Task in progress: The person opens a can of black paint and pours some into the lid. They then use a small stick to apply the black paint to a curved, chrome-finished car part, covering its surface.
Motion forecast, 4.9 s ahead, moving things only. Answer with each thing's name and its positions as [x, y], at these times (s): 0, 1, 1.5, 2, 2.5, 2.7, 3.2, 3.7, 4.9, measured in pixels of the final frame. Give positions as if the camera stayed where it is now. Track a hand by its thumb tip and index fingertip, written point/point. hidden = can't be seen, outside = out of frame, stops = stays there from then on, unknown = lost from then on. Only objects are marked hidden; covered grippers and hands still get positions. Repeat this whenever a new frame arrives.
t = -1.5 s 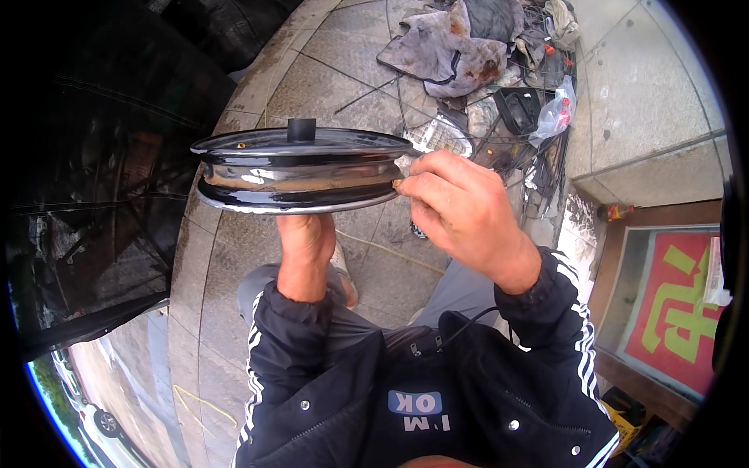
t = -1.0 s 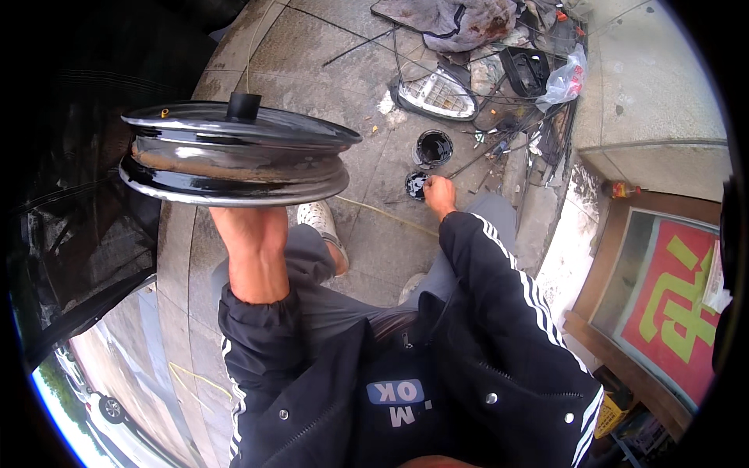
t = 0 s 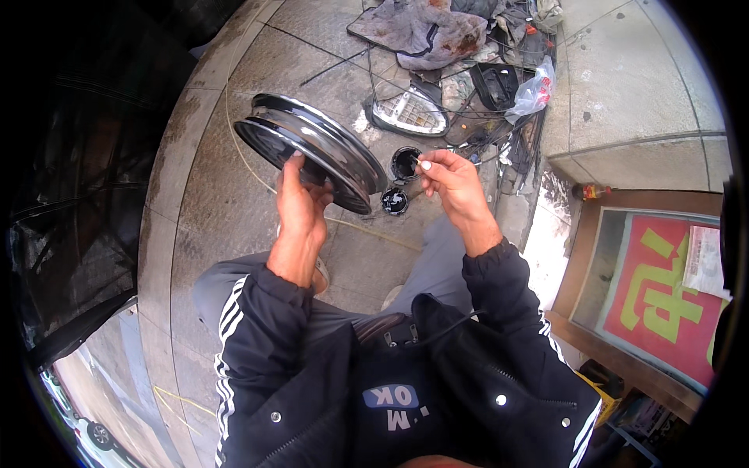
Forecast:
black and chrome wheel rim: [311, 152] [333, 136] [330, 134] [318, 128] [316, 129] [315, 129] [316, 129] [317, 130] [239, 191]
small yellow paint stick: [417, 163] [383, 113] [410, 137] [386, 113] [383, 106] [391, 114] [408, 133] [415, 153] hidden
left hand: [293, 154]/[311, 159] [331, 141]/[329, 150] [330, 139]/[319, 150] [328, 139]/[302, 146] [330, 137]/[299, 146] [327, 138]/[297, 148] [316, 137]/[304, 148] [300, 140]/[317, 146] [202, 209]/[228, 184]
right hand: [423, 165]/[419, 160] [403, 131]/[401, 119] [425, 153]/[424, 142] [413, 122]/[406, 108] [407, 121]/[398, 108] [412, 130]/[405, 118] [426, 150]/[416, 137] [422, 169]/[419, 157] [393, 198]/[394, 198]

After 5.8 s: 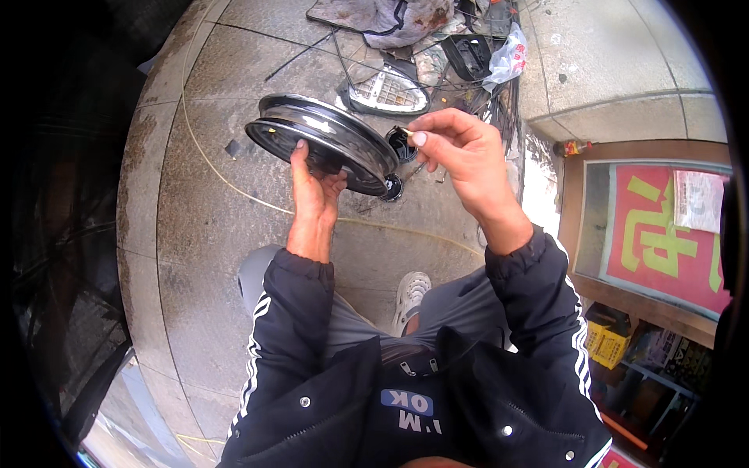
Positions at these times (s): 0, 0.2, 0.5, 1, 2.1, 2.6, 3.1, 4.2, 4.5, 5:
black and chrome wheel rim: [322, 143] [323, 138] [304, 139] [289, 136] [293, 134] [290, 139] [293, 147] [290, 142] stops
small yellow paint stick: [410, 137] [376, 148] [333, 159] [302, 154] [301, 152] [314, 166] [333, 178] [314, 159] [317, 160] [309, 157]
left hand: [298, 143]/[324, 149] [296, 140]/[328, 141] [274, 141]/[311, 127] [270, 142]/[302, 125] [284, 140]/[311, 127] [269, 143]/[302, 126] [267, 144]/[300, 128] stops
right hand: [417, 137]/[413, 128] [389, 157]/[385, 143] [354, 170]/[348, 156] [328, 161]/[317, 149] [337, 164]/[318, 150] [342, 177]/[343, 171] [362, 191]/[342, 179] [344, 174]/[330, 164] [346, 173]/[329, 160] [339, 174]/[326, 159]

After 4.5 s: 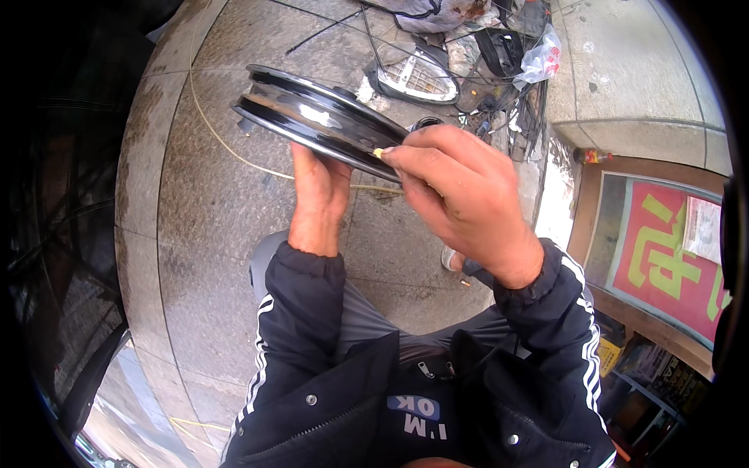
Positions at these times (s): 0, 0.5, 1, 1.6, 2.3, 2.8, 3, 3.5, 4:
small yellow paint stick: [378, 152] [368, 148] [405, 169] [405, 160] [398, 162] [422, 169] [377, 146] [389, 167] [413, 180]
right hand: [409, 171]/[396, 155] [401, 171]/[392, 154] [422, 185]/[416, 172] [425, 181]/[425, 170] [415, 183]/[416, 170] [438, 188]/[437, 174] [406, 166]/[403, 150] [413, 188]/[411, 176] [428, 196]/[426, 184]

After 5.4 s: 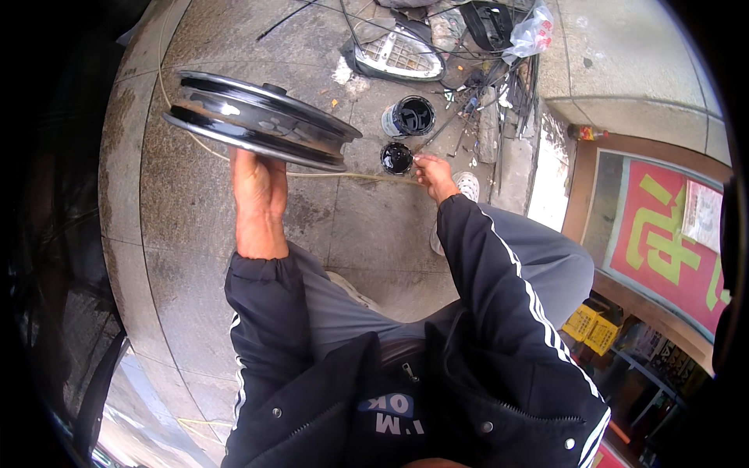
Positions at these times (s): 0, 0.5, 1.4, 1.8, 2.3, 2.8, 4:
black and chrome wheel rim: [262, 121] [306, 114] [307, 138] [302, 136] [299, 134] [298, 137] [290, 140]
small yellow paint stick: [413, 160] [459, 139] [401, 132] [396, 126] [373, 112] [397, 144] [385, 126]
left hand: [240, 128]/[252, 113] [297, 116]/[294, 117] [305, 144]/[293, 144] [306, 138]/[283, 145] [301, 136]/[275, 141] [285, 139]/[298, 142] [279, 145]/[292, 146]
right hand: [415, 160]/[414, 158] [471, 143]/[462, 137] [423, 141]/[422, 132] [419, 141]/[421, 128] [402, 125]/[393, 114] [416, 159]/[407, 146] [411, 142]/[395, 129]

